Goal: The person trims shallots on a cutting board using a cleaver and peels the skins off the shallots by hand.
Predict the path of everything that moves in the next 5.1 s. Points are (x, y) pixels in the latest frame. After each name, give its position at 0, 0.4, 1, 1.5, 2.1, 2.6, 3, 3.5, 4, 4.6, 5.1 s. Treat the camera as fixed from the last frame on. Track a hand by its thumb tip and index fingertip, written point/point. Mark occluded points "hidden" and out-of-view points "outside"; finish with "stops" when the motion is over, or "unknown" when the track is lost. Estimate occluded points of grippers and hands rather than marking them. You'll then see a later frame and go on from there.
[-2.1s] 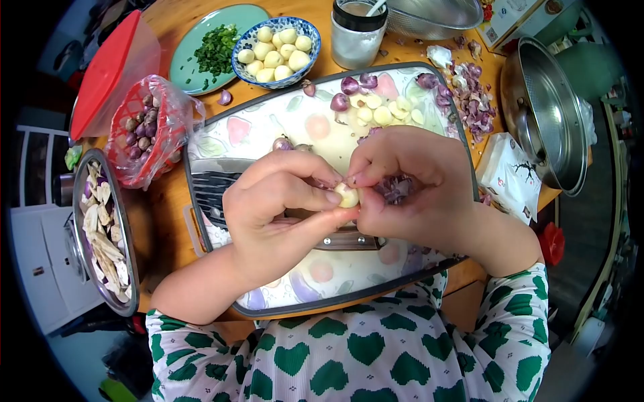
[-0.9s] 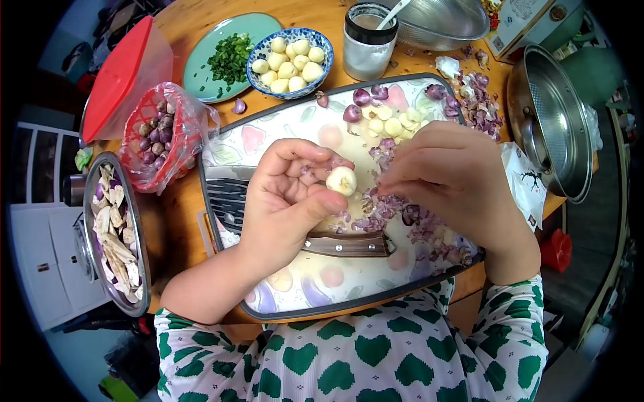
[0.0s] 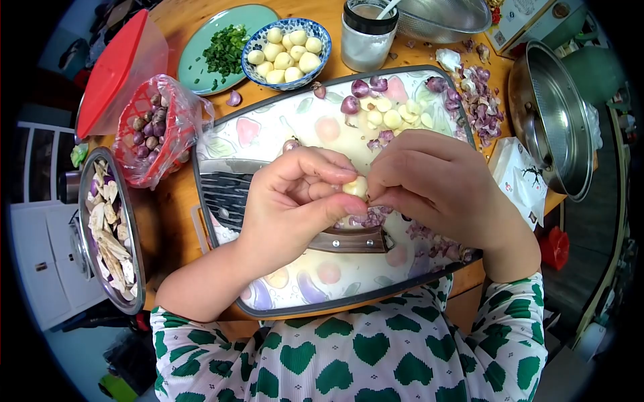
pale peeled round shallot: (355, 187) (357, 189) (343, 158) (353, 171) (356, 184) (339, 164) (350, 185) (352, 185) (336, 168) (336, 155) (357, 167)
left hand: (349, 209)/(343, 180) (342, 194)/(342, 175) (317, 151)/(330, 141) (340, 189)/(337, 148) (351, 198)/(330, 171) (318, 171)/(320, 144) (343, 202)/(312, 160) (344, 203)/(311, 168) (312, 167)/(322, 128) (307, 152)/(316, 121) (318, 168)/(317, 144)
right hand: (378, 200)/(382, 189) (383, 206)/(387, 193) (391, 186)/(413, 174) (393, 177)/(390, 158) (381, 185)/(385, 177) (386, 165)/(400, 163) (384, 189)/(398, 175) (375, 185)/(388, 160) (401, 154)/(406, 146) (401, 166)/(389, 147) (367, 188)/(385, 131)

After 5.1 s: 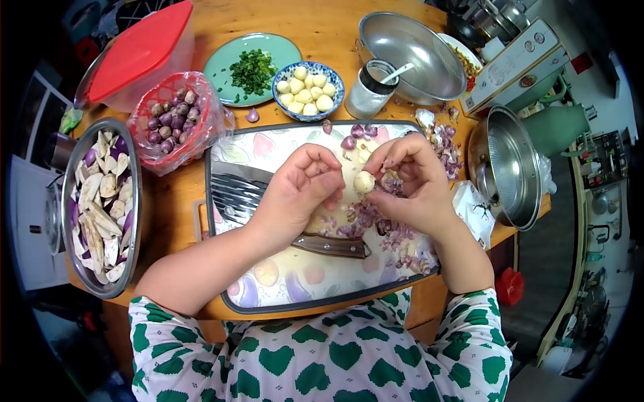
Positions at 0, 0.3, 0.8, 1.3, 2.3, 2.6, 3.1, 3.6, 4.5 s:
pale peeled round shallot: (364, 182) (338, 189) (346, 186) (327, 193) hidden hidden hidden hidden hidden
purple-skinned tapered shallot: (348, 143) (348, 143) (348, 143) (348, 143) (348, 143) (348, 143) (351, 162) (354, 183) (342, 171)
left hand: (337, 179)/(336, 164) (345, 188)/(333, 159) (297, 152)/(311, 152) (323, 171)/(313, 188) (338, 183)/(319, 194) (325, 166)/(330, 160) (350, 200)/(335, 198) (342, 192)/(347, 169) (336, 176)/(338, 153)
right hand: (368, 197)/(387, 161) (344, 206)/(366, 149) (351, 202)/(375, 137) (331, 206)/(359, 146) (330, 105)/(331, 99) (382, 163)/(387, 153) (357, 151)/(351, 141) (364, 193)/(363, 178) (382, 190)/(375, 178)

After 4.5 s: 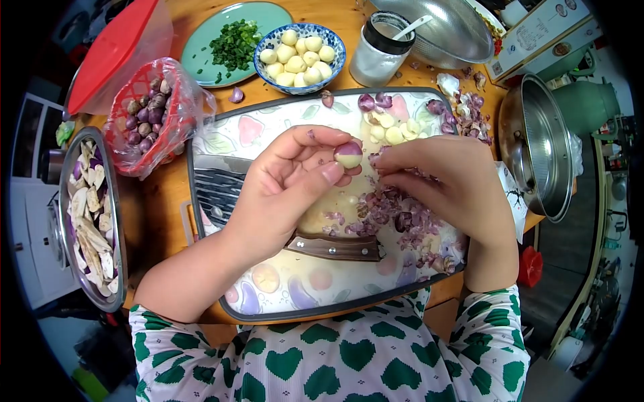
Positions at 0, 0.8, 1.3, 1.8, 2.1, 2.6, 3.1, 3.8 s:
purple-skinned tapered shallot: (348, 155) (359, 182) (364, 189) (366, 189) (348, 162) (355, 178) (356, 182) (359, 173)
left hand: (334, 170)/(336, 136) (350, 205)/(348, 163) (347, 214)/(354, 178) (349, 213)/(354, 179) (340, 191)/(328, 145) (347, 196)/(331, 161) (349, 204)/(345, 167) (345, 188)/(356, 152)
right hand: (400, 183)/(389, 168) (391, 188)/(387, 175) (392, 192)/(388, 181) (391, 197)/(388, 182) (384, 201)/(385, 192) (379, 194)/(377, 178) (382, 193)/(382, 179) (386, 184)/(387, 164)

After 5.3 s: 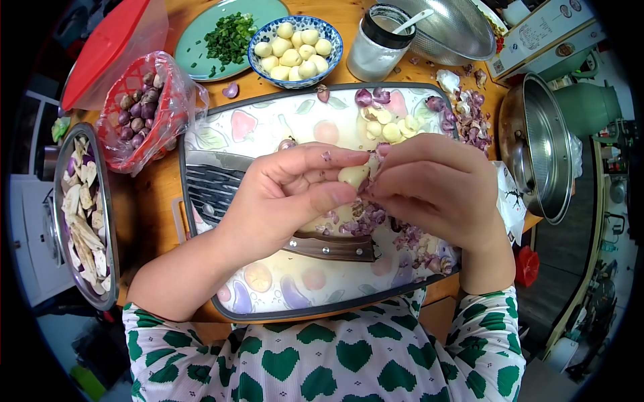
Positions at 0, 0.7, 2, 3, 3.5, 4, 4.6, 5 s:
purple-skinned tapered shallot: (354, 177) (356, 180) (374, 173) (354, 181) (346, 159) (355, 174) (354, 176) (359, 189)
left hand: (348, 196)/(361, 164) (342, 196)/(347, 160) (343, 200)/(340, 149) (338, 203)/(359, 157) (329, 175)/(337, 147) (342, 194)/(356, 153) (338, 196)/(352, 163) (352, 197)/(371, 172)
right hand: (381, 200)/(382, 184) (385, 193)/(386, 179) (385, 180)/(379, 158) (380, 182)/(381, 169) (389, 163)/(403, 157) (384, 179)/(383, 167) (382, 187)/(382, 175) (381, 198)/(381, 182)

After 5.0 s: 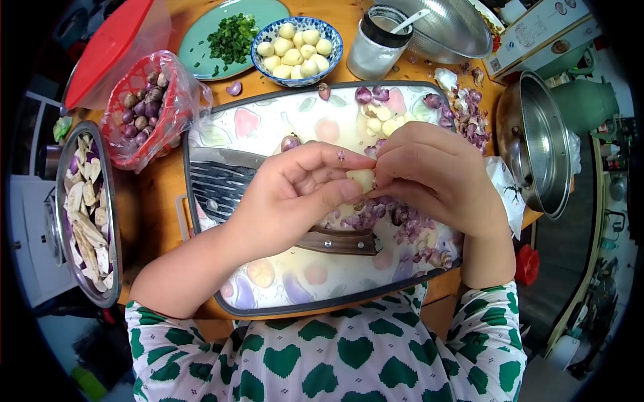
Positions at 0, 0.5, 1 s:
purple-skinned tapered shallot: (360, 181) (357, 179) (353, 169)
left hand: (353, 188)/(371, 165) (348, 181)/(361, 164) (338, 157)/(348, 149)

